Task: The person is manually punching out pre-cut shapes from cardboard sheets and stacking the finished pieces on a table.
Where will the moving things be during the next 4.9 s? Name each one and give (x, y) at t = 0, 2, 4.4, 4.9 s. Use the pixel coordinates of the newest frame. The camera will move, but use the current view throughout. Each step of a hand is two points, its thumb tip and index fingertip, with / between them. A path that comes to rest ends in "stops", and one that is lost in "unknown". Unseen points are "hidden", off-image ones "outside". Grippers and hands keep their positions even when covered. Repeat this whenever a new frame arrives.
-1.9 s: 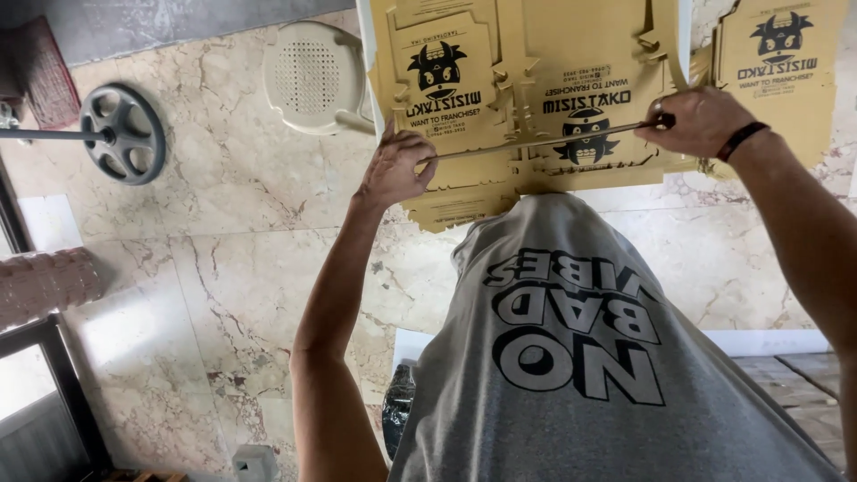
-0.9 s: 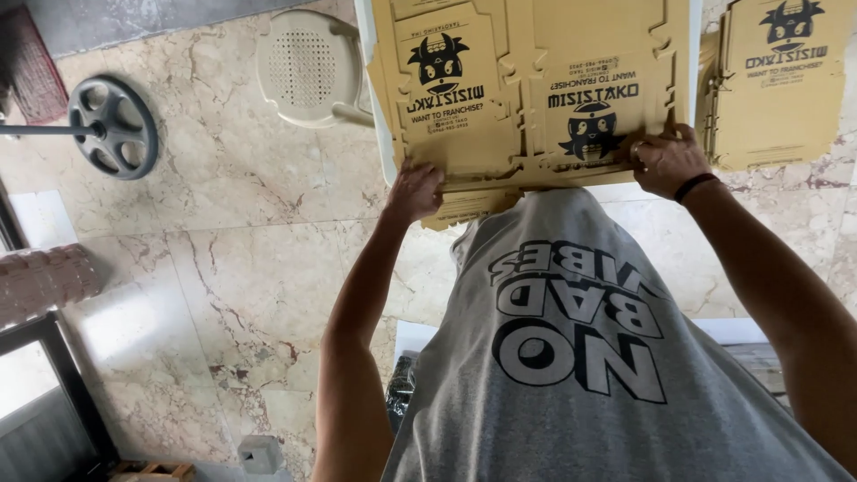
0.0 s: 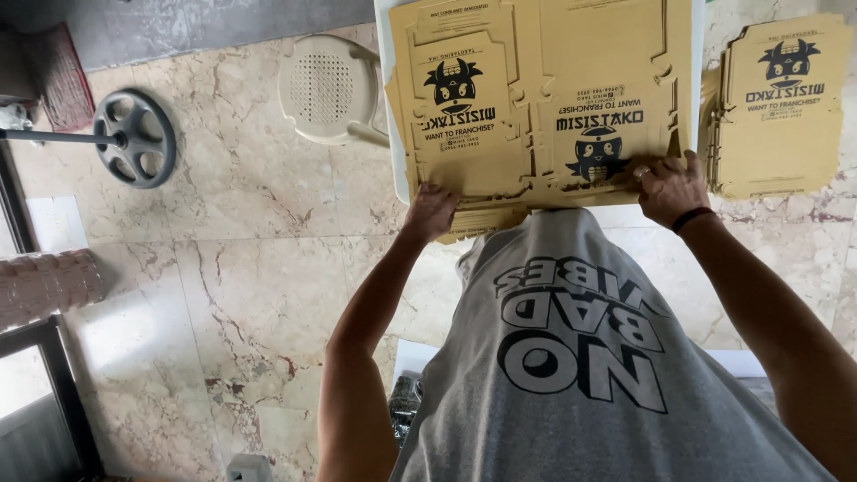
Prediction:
stack of brown cardboard cutout frames: (532, 96) (614, 69) (607, 100) (635, 90)
left hand: (452, 210)/(461, 190) (391, 58)/(375, 65) (393, 74)/(387, 109) (399, 61)/(367, 119)

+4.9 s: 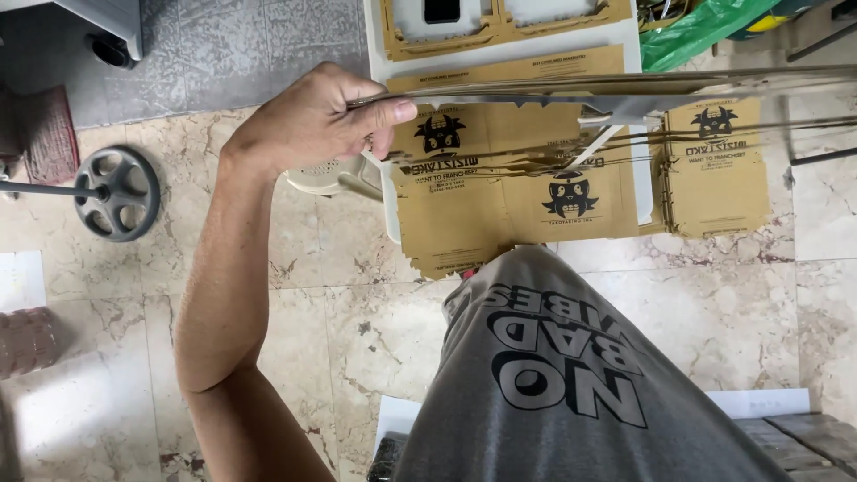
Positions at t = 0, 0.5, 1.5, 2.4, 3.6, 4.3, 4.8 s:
stack of brown cardboard cutout frames: (589, 134) (591, 181) (495, 180) (505, 159) (523, 172) (574, 175) (574, 167)
left hand: (412, 112)/(382, 157) (459, 144)/(388, 176) (396, 179)/(379, 206) (599, 207)/(607, 205) (427, 179)/(455, 105) (480, 181)/(479, 196) (448, 189)/(428, 217)

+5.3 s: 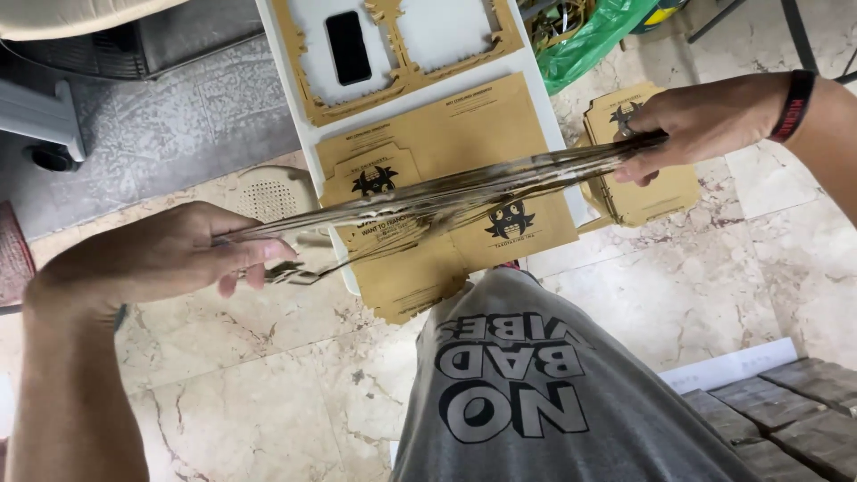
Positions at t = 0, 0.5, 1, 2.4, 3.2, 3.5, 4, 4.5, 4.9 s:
stack of brown cardboard cutout frames: (449, 201) (465, 225) (486, 243) (442, 206) (455, 212) stops
left hand: (278, 248)/(280, 273) (289, 272)/(284, 288) (314, 299)/(289, 321) (372, 326)/(365, 320) (381, 316)/(385, 314) (380, 325)/(381, 323) (390, 318)/(386, 320) (390, 316)/(388, 315) (385, 309)/(394, 301)
right hand: (617, 174)/(646, 181) (636, 216)/(637, 199) (675, 229)/(678, 239) (577, 259)/(578, 250) (572, 272)/(568, 269) stops

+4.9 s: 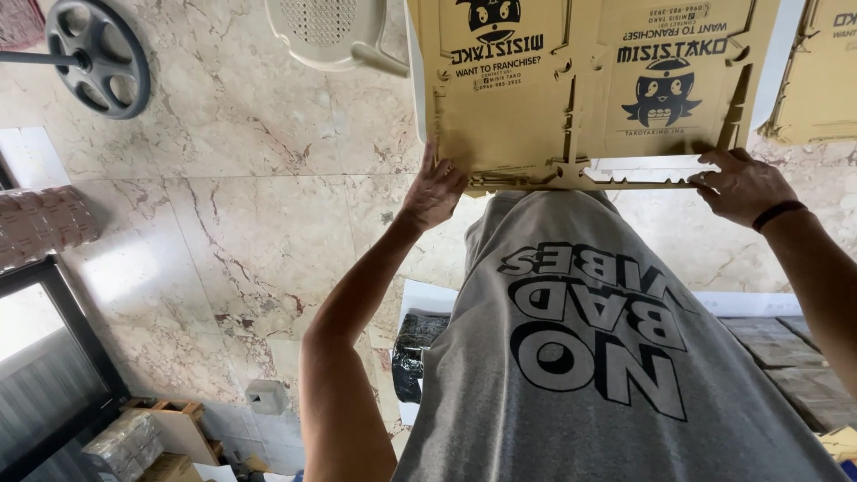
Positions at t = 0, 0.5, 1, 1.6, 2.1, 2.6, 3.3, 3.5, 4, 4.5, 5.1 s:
stack of brown cardboard cutout frames: (583, 70) (579, 65) (580, 50) (586, 54) (591, 48) (584, 52) (584, 63) (583, 66) (588, 57) (591, 44) (586, 44)
left hand: (459, 177)/(472, 171) (467, 201)/(474, 178) (423, 103)/(446, 51) (429, 89)/(441, 60) (435, 76)/(444, 39) (434, 88)/(450, 60) (440, 90)/(452, 56) (439, 97)/(453, 55) (441, 81)/(450, 43) (446, 67)/(447, 46) (437, 73)/(442, 62)
right hand: (697, 188)/(691, 180) (703, 188)/(702, 181) (705, 181)/(699, 173) (731, 111)/(758, 82) (745, 109)/(749, 105) (737, 112)/(750, 107) (738, 115)/(757, 101) (738, 116)/(757, 100) (744, 113)/(761, 97) (745, 86)/(808, 5) (767, 62)/(751, 11)

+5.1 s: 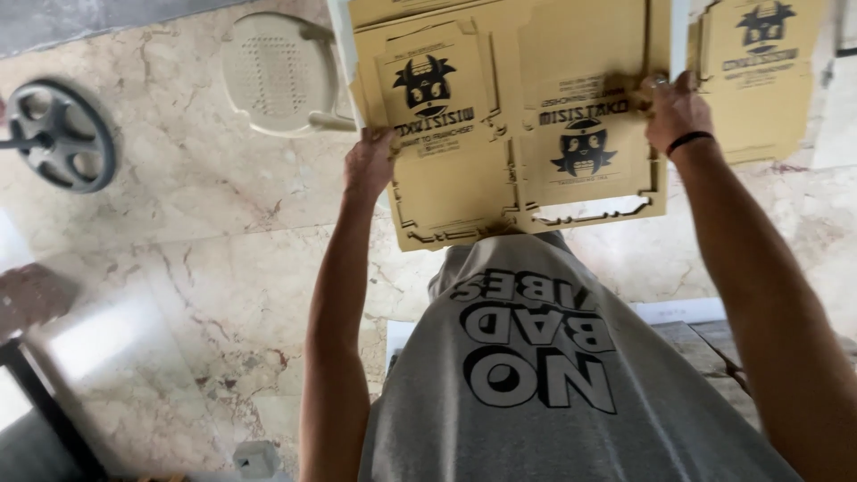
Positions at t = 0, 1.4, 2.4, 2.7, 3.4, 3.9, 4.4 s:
left hand: (390, 147)/(394, 138) (396, 155)/(394, 136) (374, 135)/(395, 113) (377, 156)/(391, 127) (392, 148)/(395, 136) (383, 153)/(389, 131) (374, 160)/(388, 131)

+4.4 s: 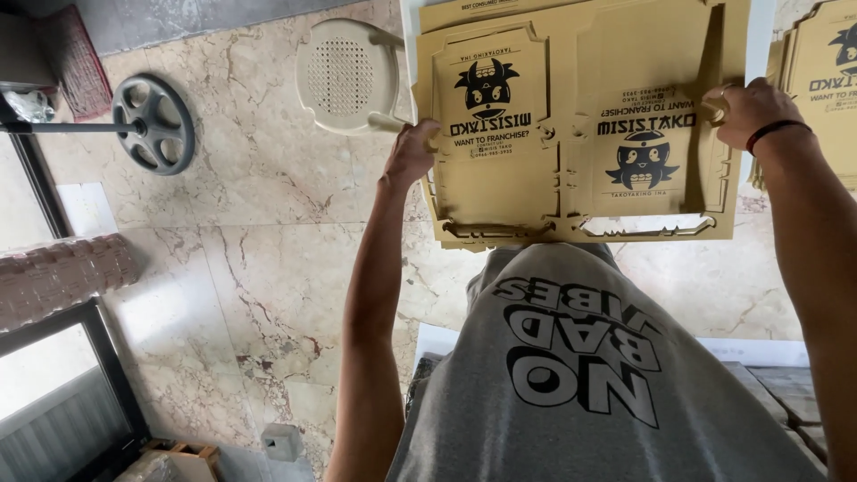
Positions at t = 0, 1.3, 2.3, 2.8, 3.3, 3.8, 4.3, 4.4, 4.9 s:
stack of brown cardboard cutout frames: (568, 126) (569, 123) (574, 124) (578, 123) (569, 124) (576, 128) (581, 119) (581, 126) (600, 98)
left hand: (427, 156)/(443, 129) (433, 153)/(443, 132) (440, 152)/(451, 127) (440, 138)/(451, 125) (440, 143)/(449, 127) (454, 145)/(458, 121) (447, 149)/(458, 121) (457, 149)/(461, 124) (419, 122)/(435, 101)
right hand: (734, 123)/(708, 96) (732, 125)/(705, 91) (744, 105)/(737, 81) (747, 121)/(727, 91) (734, 135)/(706, 82) (745, 131)/(728, 87) (759, 128)/(743, 95) (761, 135)/(742, 102) outside/(850, 34)

